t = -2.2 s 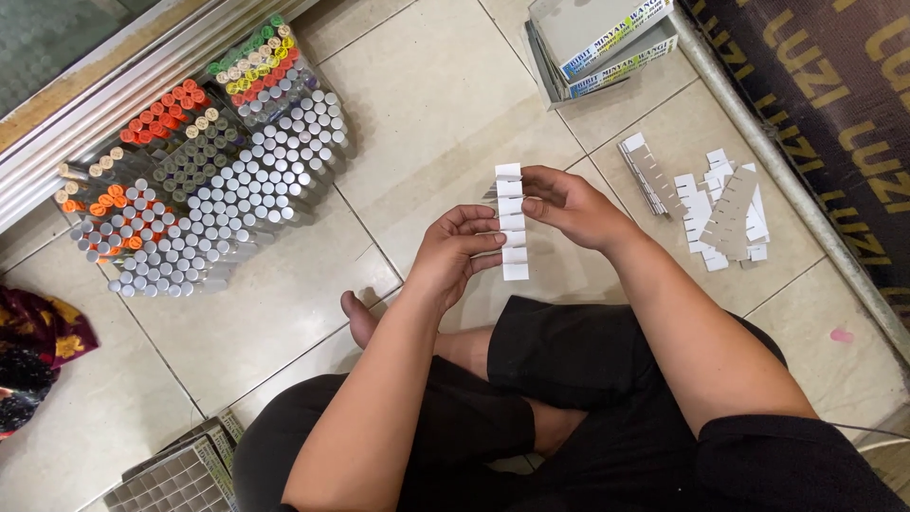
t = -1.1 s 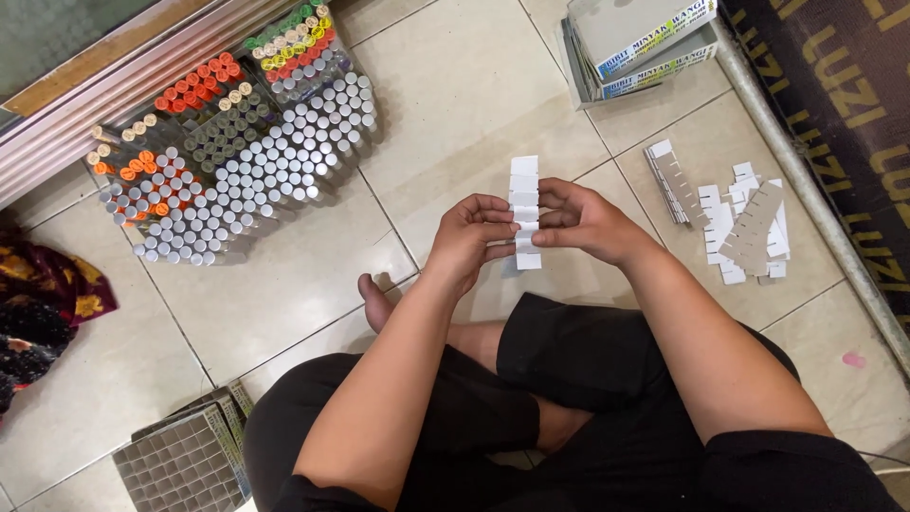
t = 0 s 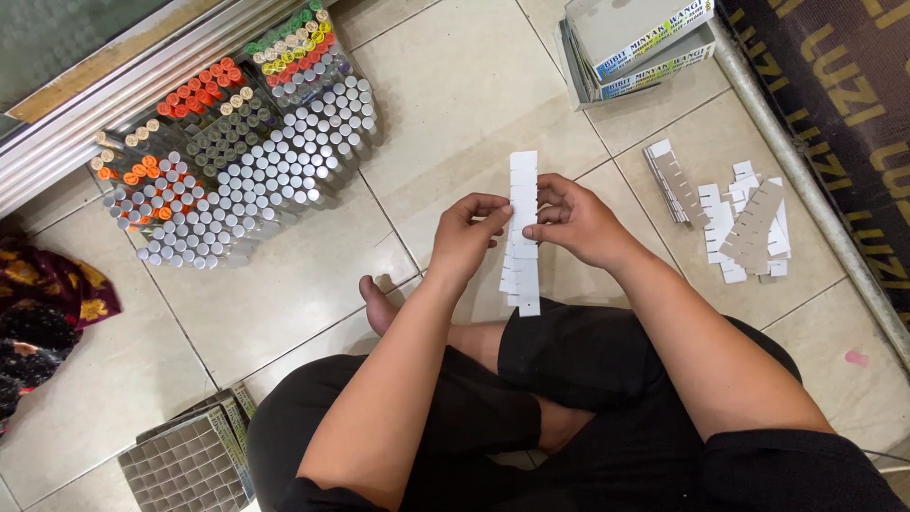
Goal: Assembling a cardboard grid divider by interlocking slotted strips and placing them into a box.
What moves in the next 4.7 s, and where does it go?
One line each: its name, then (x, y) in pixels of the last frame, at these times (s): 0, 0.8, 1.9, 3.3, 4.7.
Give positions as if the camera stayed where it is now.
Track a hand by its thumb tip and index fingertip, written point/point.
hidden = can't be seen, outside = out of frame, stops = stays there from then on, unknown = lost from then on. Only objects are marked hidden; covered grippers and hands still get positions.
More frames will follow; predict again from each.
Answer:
interlocked slotted cardboard strips: (523, 232) (517, 229) (515, 222) (486, 231) (491, 210)
left hand: (511, 207)/(506, 203) (507, 199)/(535, 237) (496, 199)/(522, 248) (483, 216)/(505, 229) (490, 236)/(476, 229)
right hand: (527, 235)/(522, 188) (523, 230)/(525, 184) (520, 218)/(523, 202) (490, 270)/(504, 256) (505, 248)/(512, 245)

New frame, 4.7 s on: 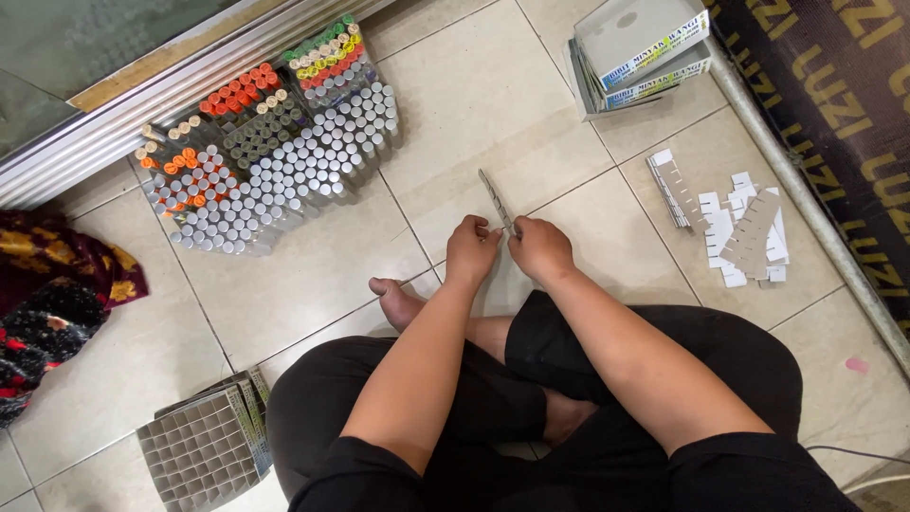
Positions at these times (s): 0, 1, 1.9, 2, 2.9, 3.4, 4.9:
left hand: (498, 230)/(484, 225) (506, 250)/(510, 207) (510, 231)/(489, 196) (509, 231)/(492, 198) (502, 233)/(487, 203) (489, 237)/(487, 221) (496, 245)/(501, 230)
right hand: (512, 242)/(518, 241) (512, 262)/(533, 251) (530, 258)/(538, 257) (531, 257)/(538, 256) (534, 254)/(541, 248) (536, 245)/(544, 241) (533, 228)/(524, 211)

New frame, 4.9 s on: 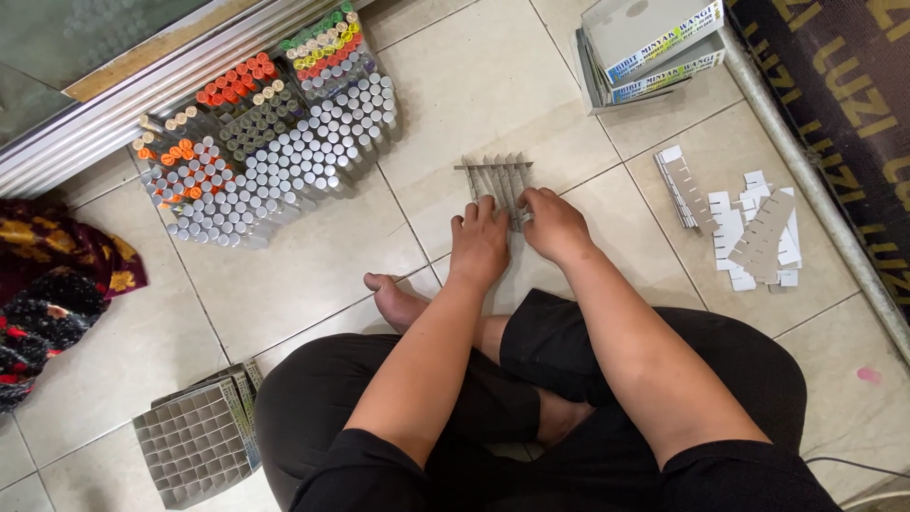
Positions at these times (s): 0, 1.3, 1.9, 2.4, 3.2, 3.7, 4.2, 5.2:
right hand: (534, 224)/(524, 207) (515, 222)/(518, 223) (516, 221)/(517, 219) (516, 220)/(516, 217) (517, 222)/(516, 219) (516, 228)/(515, 222) stops

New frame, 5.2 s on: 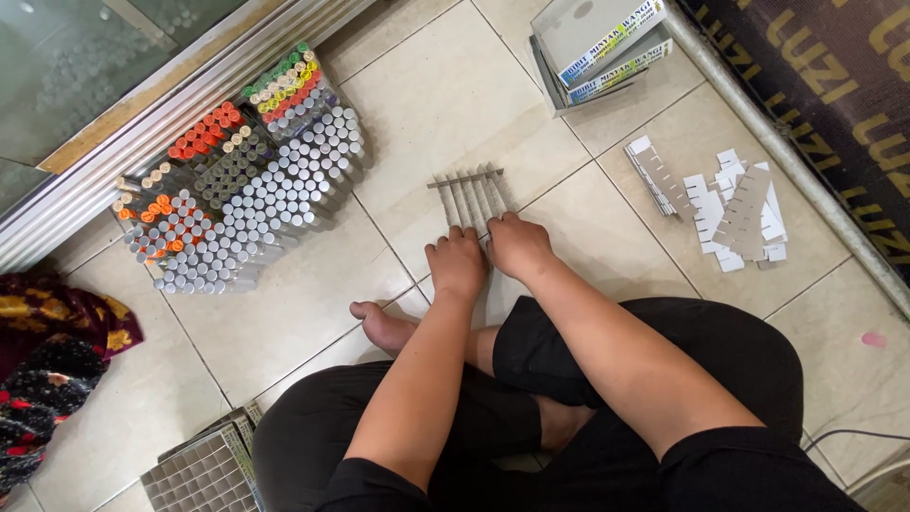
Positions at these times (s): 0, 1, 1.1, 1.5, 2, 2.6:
left hand: (482, 249)/(468, 244) (482, 263)/(469, 248) (484, 266)/(470, 249) (479, 277)/(462, 255) (442, 331)/(423, 309) (417, 305)/(415, 294)
right hand: (494, 244)/(496, 235) (495, 251)/(492, 240) (495, 252)/(493, 239) (510, 247)/(509, 235) (587, 259)/(586, 241) (672, 328)/(678, 298)

